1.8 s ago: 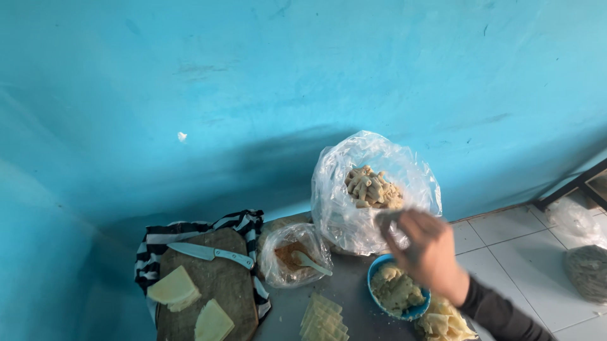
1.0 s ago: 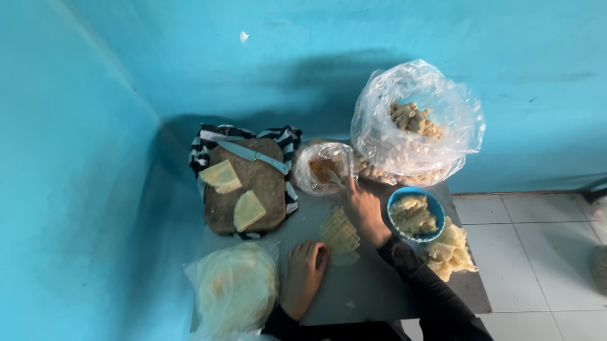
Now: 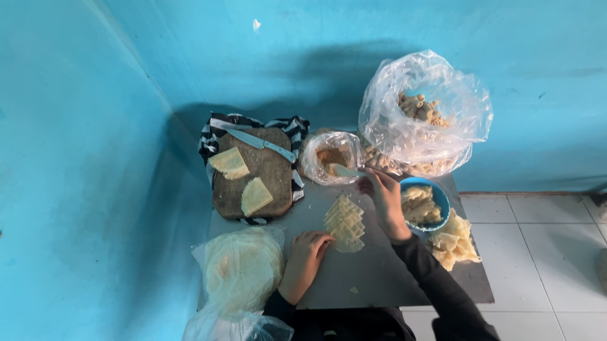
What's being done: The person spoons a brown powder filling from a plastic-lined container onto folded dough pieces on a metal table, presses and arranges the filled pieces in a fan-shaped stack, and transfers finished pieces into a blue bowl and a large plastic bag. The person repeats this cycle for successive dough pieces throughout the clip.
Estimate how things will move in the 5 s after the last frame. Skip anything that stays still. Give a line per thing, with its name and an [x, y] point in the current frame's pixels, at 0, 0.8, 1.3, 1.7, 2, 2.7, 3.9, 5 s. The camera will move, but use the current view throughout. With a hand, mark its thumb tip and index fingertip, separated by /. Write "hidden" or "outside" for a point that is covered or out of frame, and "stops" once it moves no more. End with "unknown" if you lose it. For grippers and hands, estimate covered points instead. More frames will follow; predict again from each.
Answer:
small pale plastic spoon: [349, 171] [362, 235] [349, 247] [349, 246] [366, 233] [375, 201] [339, 171] [339, 171]
right hand: [371, 171]/[360, 168] [382, 239]/[375, 234] [368, 280]/[356, 261] [369, 278]/[361, 260] [391, 235]/[380, 233] [396, 212]/[389, 205] [363, 251]/[361, 242] [356, 261]/[346, 242]

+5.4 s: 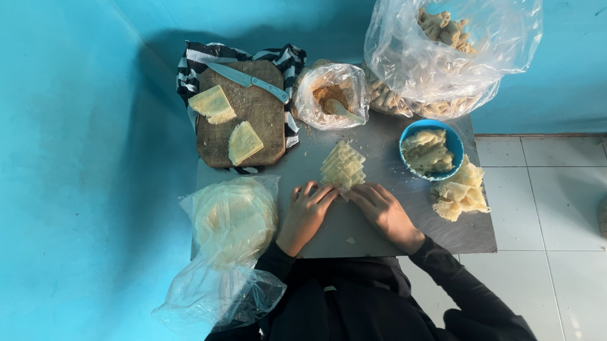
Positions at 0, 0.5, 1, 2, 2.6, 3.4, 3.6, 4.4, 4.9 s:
left hand: [327, 202]/[338, 189] [338, 204]/[336, 191] [336, 189]/[336, 184] [340, 192]/[339, 183] [335, 188]/[341, 179] [340, 187]/[339, 181] [341, 186]/[340, 177] stops
right hand: [360, 212]/[347, 191] [354, 199]/[349, 189] [351, 189]/[350, 183] [350, 190]/[347, 179] [350, 182]/[349, 175] stops

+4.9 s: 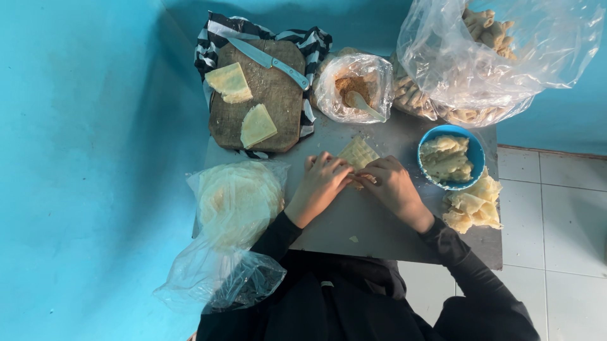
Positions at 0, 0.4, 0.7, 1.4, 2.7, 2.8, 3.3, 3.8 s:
left hand: [349, 182]/[351, 170] [348, 179]/[350, 172] [349, 177]/[351, 169] [350, 175]/[349, 169] [348, 175]/[349, 166] [348, 174]/[348, 167] [348, 171]/[348, 163] [340, 160]/[343, 149]
right hand: [359, 181]/[361, 172] [359, 179]/[361, 170] [359, 183]/[360, 173] [359, 176]/[361, 165] [360, 179]/[356, 167] [360, 179]/[356, 167] [358, 175]/[356, 164] [368, 172]/[361, 162]

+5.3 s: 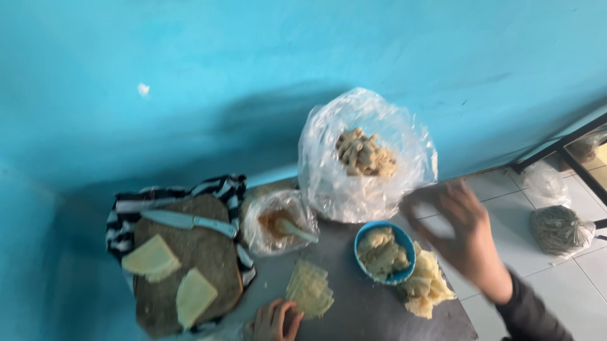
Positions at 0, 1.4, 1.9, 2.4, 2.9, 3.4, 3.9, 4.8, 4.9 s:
small pale plastic spoon: [295, 230] [294, 219] [286, 212] [294, 211] [322, 276] [315, 288] [314, 297] [329, 264] [324, 243]
left hand: [301, 310]/[292, 299] [297, 295]/[294, 285] [300, 291]/[297, 282] [290, 301]/[297, 285] [292, 298]/[295, 290] [295, 289]/[289, 287] [294, 291]/[290, 289] stops
right hand: [410, 224]/[411, 202] [304, 227]/[311, 207] [296, 211]/[293, 205] [312, 208]/[306, 205] [345, 267]/[334, 266] [339, 301]/[329, 285] [345, 317]/[329, 300] [356, 261]/[347, 254] [351, 244]/[343, 235]

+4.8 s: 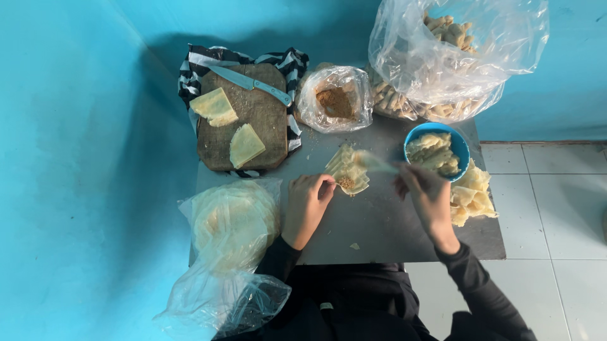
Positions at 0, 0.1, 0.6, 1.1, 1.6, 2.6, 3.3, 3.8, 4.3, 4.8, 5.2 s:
small pale plastic spoon: [376, 164] [377, 141] [339, 114] stops
left hand: [334, 186]/[331, 181] [334, 187]/[332, 181] [335, 188]/[333, 178] [337, 192]/[340, 183] [330, 207]/[339, 187] [329, 207]/[339, 186] [337, 207]/[338, 190] [336, 190]/[334, 187] [332, 190]/[333, 184] [329, 198]/[336, 184] [335, 185]/[334, 184]
right hand: [403, 171]/[395, 164] [404, 152]/[398, 142] [360, 136]/[359, 112] [370, 194]/[369, 185] [370, 201]/[362, 182] [362, 205]/[350, 187] [359, 202]/[353, 189] [352, 191]/[353, 182] [350, 196]/[348, 185] [349, 194]/[347, 185] [347, 183]/[344, 179]

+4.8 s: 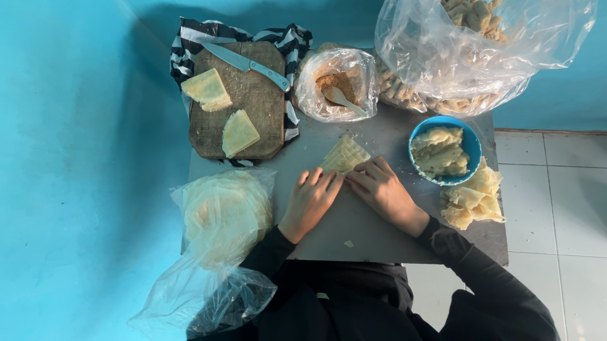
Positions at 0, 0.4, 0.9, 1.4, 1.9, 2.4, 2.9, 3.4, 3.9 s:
thin dough wrapper: [344, 172] [343, 172] [342, 168] [344, 170] [345, 169] [343, 165] [343, 164] [343, 160] [343, 158]
left hand: [331, 187]/[338, 174] [338, 174]/[337, 173] [338, 177]/[336, 172] [338, 171]/[332, 170] [334, 171]/[339, 165] [334, 176]/[338, 164] [336, 167]/[336, 160] [330, 174]/[337, 160] [334, 172]/[339, 158]
right hand: [352, 185]/[350, 174] [351, 173]/[348, 168] [350, 171]/[347, 164] [352, 177]/[353, 170] [350, 173]/[359, 169] [353, 180]/[348, 167] [350, 169]/[350, 161] [350, 166]/[348, 158] [349, 167]/[347, 157]

